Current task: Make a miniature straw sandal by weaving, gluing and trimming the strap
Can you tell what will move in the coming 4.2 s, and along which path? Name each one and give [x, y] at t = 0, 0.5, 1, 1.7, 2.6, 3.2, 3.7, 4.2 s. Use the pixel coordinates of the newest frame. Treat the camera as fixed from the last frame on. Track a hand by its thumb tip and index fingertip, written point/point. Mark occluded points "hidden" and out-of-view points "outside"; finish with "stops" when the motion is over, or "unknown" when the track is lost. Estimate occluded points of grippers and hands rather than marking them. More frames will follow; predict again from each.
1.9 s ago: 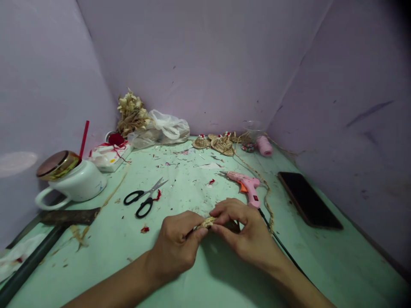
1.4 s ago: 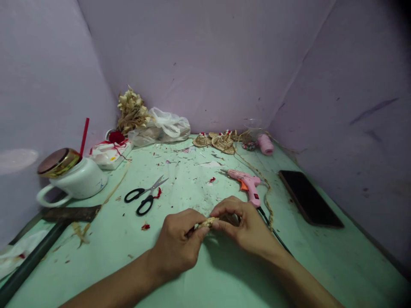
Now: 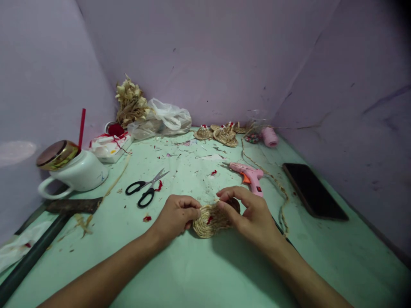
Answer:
miniature woven straw sandal: [211, 220] [214, 224] [202, 197] [207, 206] [203, 199] [201, 200] [208, 193] [206, 192]
left hand: [202, 212]/[204, 215] [203, 223]/[203, 225] [191, 205]/[189, 205] [201, 226]/[201, 225] [200, 225]/[201, 227] [198, 221]/[195, 224] [203, 214]/[200, 216] [206, 209]/[202, 216]
right hand: [222, 203]/[220, 203] [226, 198]/[224, 199] [245, 184]/[245, 175] [208, 213]/[213, 181] [206, 219]/[211, 209] [203, 225]/[209, 225] [209, 209]/[219, 212] [212, 210]/[214, 207]

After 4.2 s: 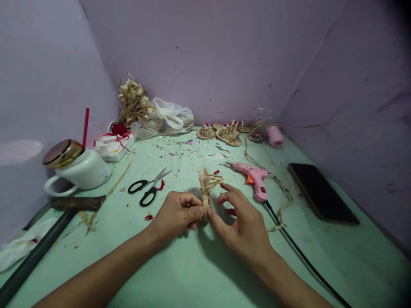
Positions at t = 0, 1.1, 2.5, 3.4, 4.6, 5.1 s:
miniature woven straw sandal: [207, 192] [205, 225] [203, 244] [211, 234] [194, 236] [193, 250]
left hand: [208, 209]/[203, 216] [202, 217]/[202, 220] [199, 224]/[202, 228] [201, 218]/[202, 220] [204, 219]/[203, 203] [200, 231]/[203, 223]
right hand: [214, 210]/[216, 207] [209, 213]/[209, 214] [204, 222]/[207, 220] [214, 211]/[206, 196] [200, 223]/[206, 217] [207, 234]/[211, 235]

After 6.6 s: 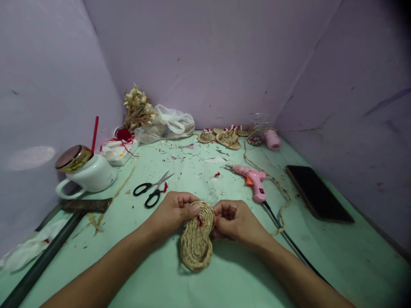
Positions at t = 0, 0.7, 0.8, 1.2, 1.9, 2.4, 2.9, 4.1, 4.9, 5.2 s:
miniature woven straw sandal: [197, 236] [203, 242] [203, 249] [194, 241] [196, 237] [193, 227] [189, 218] [206, 221] [211, 227] [216, 232]
left hand: [207, 210]/[206, 211] [210, 227]/[206, 223] [208, 231]/[205, 225] [204, 221]/[199, 219] [203, 220]/[201, 217] [198, 208]/[195, 207] [192, 199]/[189, 200] [207, 212]/[203, 212] [209, 220]/[211, 221] [209, 219]/[212, 222]
right hand: [207, 223]/[212, 220] [211, 226]/[217, 221] [212, 228]/[214, 226] [206, 228]/[206, 219] [204, 224]/[204, 217] [212, 232]/[212, 221] [227, 226]/[222, 227] [218, 215]/[212, 214] [215, 217]/[210, 211] [214, 214]/[210, 216]

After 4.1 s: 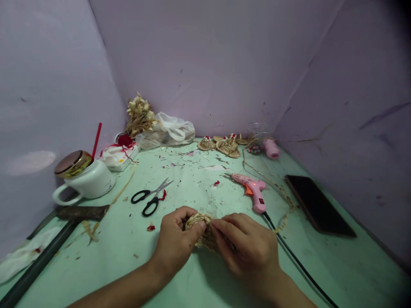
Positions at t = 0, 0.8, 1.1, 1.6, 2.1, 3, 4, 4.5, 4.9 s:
miniature woven straw sandal: [205, 233] [211, 239] [215, 244] [214, 245] [216, 247] stops
black-handled scissors: [153, 196] [153, 196] [153, 196] [153, 196] [152, 196] [187, 222] [182, 238] [187, 241] [189, 240]
left hand: [206, 223]/[202, 223] [208, 231]/[210, 233] [208, 230]/[212, 233] [146, 200]/[152, 195] [149, 196]/[158, 186] [175, 218]/[186, 213] [175, 230]/[190, 229] [181, 235]/[197, 230] [181, 232]/[197, 228]
right hand: [218, 227]/[211, 225] [214, 229]/[210, 222] [213, 225]/[210, 227] [215, 226]/[212, 230] [217, 228]/[213, 232] stops

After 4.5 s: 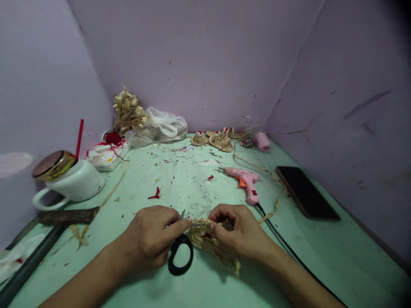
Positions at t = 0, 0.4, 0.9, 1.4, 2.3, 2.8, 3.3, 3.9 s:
miniature woven straw sandal: [213, 242] [213, 241] [211, 242] [211, 241] [209, 250] [205, 257] [202, 261] [201, 259]
black-handled scissors: [179, 239] [181, 237] [184, 238] [191, 235] [168, 217] [173, 225] [171, 225] [169, 219]
left hand: [175, 232]/[190, 226] [174, 230]/[190, 224] [174, 233]/[190, 226] [176, 242]/[192, 233] [193, 225]/[192, 218] [201, 241]/[197, 244] [196, 245]/[195, 246] [199, 235]/[191, 239]
right hand: [209, 224]/[208, 228] [210, 224]/[208, 228] [208, 227]/[208, 228] [211, 223]/[210, 224] [202, 234]/[206, 230] [195, 236]/[200, 238] [193, 234]/[201, 236] [196, 225]/[202, 233]

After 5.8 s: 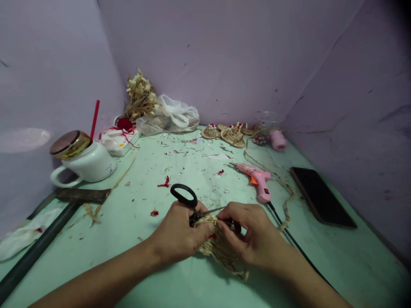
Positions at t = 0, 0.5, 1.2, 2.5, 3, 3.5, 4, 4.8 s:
miniature woven straw sandal: [220, 246] [217, 247] [216, 246] [223, 226] [234, 237] [238, 238] [236, 243] [228, 214]
black-handled scissors: [192, 211] [188, 221] [183, 236] [192, 234] [194, 236] [192, 231] [196, 234] [203, 230]
right hand: [221, 226]/[218, 229] [217, 228]/[214, 232] [217, 236]/[215, 232] [223, 208]/[215, 209] [236, 222]/[213, 198] [230, 222]/[211, 203] [226, 227]/[210, 208] [226, 201]/[229, 210]

